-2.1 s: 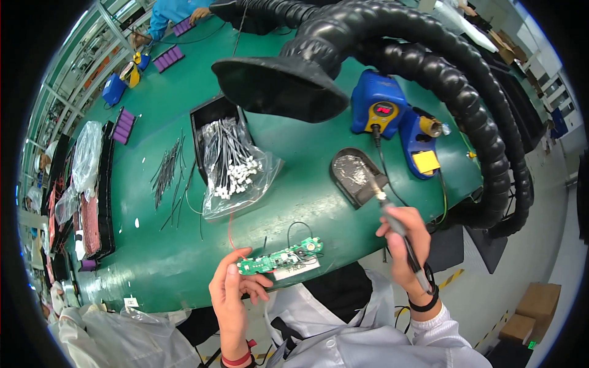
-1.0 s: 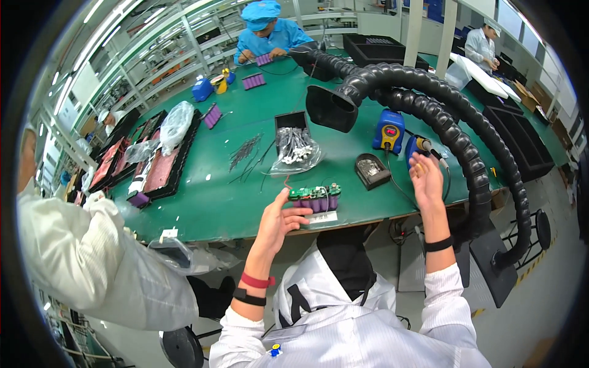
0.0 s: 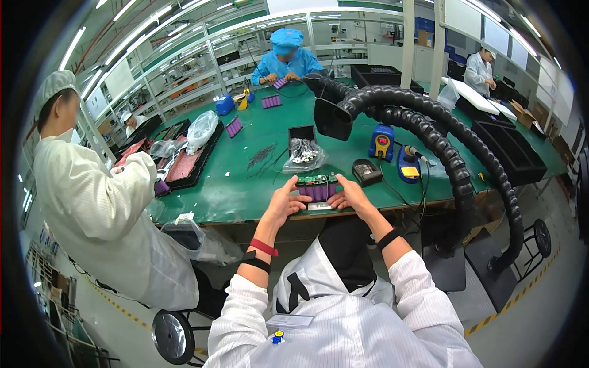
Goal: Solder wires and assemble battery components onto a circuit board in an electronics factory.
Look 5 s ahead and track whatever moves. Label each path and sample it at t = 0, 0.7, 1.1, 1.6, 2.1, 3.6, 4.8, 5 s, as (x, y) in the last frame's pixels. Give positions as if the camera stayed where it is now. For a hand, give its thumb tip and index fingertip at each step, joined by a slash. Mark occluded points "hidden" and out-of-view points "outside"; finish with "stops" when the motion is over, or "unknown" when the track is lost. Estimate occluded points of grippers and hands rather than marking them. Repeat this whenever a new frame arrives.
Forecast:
purple battery pack with green circuit board: (318, 188) (318, 194) (317, 197) (308, 203) (305, 207) (329, 191) (333, 188) (332, 186)
left hand: (295, 176)/(299, 187) (294, 188)/(299, 204) (305, 204)/(302, 203) (298, 214)/(297, 205) (298, 212)/(296, 207) (309, 199)/(314, 195) (304, 192)/(304, 185) (305, 191)/(305, 185)
right hand: (339, 173)/(332, 186) (341, 182)/(335, 200) (330, 199)/(334, 198) (326, 210)/(331, 196) (350, 220)/(350, 209) (341, 197)/(344, 187) stops

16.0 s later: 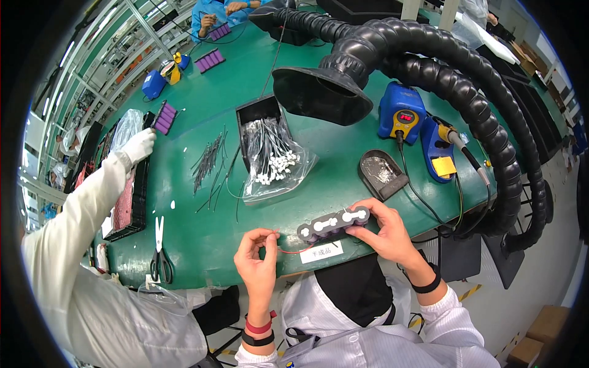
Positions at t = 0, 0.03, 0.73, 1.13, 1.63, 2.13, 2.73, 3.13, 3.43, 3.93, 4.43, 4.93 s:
soldering iron with gray grip: (463, 148) (463, 148) (463, 148) (463, 148) (463, 148) (463, 148) (463, 148) (463, 148) (463, 148) (463, 148) (467, 152) (494, 205)
solder wire in thin black sleeve: (226, 178) (226, 178) (226, 178) (226, 178) (226, 178) (220, 181) (215, 209) (244, 226) (248, 229) stops
left hand: (272, 236)/(269, 232) (272, 236)/(269, 231) (279, 243)/(273, 231) (270, 237)/(265, 232) (231, 224)/(226, 219) (235, 198)/(234, 194) (234, 230)/(233, 223) (281, 251)/(276, 249) (293, 255)/(289, 253) (289, 254)/(287, 254) (292, 254)/(288, 254) (298, 255)/(290, 254)
right hand: (350, 233)/(351, 212) (350, 233)/(351, 212) (349, 228)/(351, 209) (354, 227)/(357, 212) (355, 227)/(354, 207) (350, 227)/(349, 201) (352, 226)/(352, 205) (352, 226)/(351, 206) (351, 228)/(350, 208) (362, 232)/(364, 198) (465, 149)/(467, 138) (501, 220)/(506, 189)

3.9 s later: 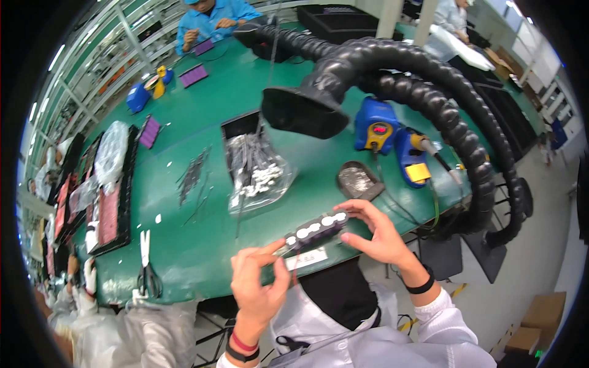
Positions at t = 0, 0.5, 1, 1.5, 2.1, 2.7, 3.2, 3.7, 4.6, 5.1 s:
soldering iron with gray grip: (436, 155) (438, 157) (465, 200) (332, 284) (326, 280) (327, 279) (325, 280) (327, 281) (344, 270) (353, 209)
right hand: (343, 238)/(343, 206) (436, 154)/(438, 145) (473, 213)/(476, 185) (345, 292)/(350, 269) (338, 282)/(338, 264) (338, 281)/(338, 262) (336, 285)/(340, 264) (338, 283)/(338, 264) (354, 275)/(354, 257) (339, 238)/(353, 221)

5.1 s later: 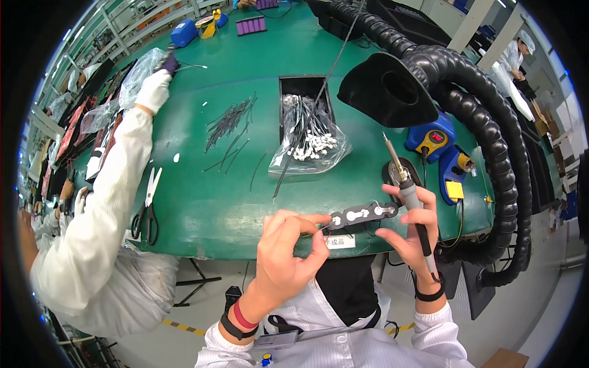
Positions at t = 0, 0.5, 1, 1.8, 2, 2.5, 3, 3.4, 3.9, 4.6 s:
soldering iron with gray grip: (412, 204) (407, 191) (406, 192) (404, 191) (402, 190) (401, 189) (400, 188) (400, 188) (405, 188) (442, 242)
solder wire in thin black sleeve: (274, 196) (239, 177) (273, 182) stops
left hand: (315, 235)/(313, 235) (264, 204)/(263, 201) (250, 233)/(267, 214) (314, 255)/(315, 249) (317, 237)/(316, 231) (309, 226)/(314, 217) (312, 224)/(316, 216) (316, 227)/(316, 222) (315, 229)/(312, 225) unknown
right hand: (376, 229)/(401, 217) (368, 221)/(398, 204) (369, 221)/(398, 204) (367, 220)/(394, 202) (367, 222)/(394, 202) (367, 220)/(392, 200) (365, 223)/(390, 200) (365, 220)/(390, 199) (370, 223)/(394, 202) (419, 254)/(443, 242)

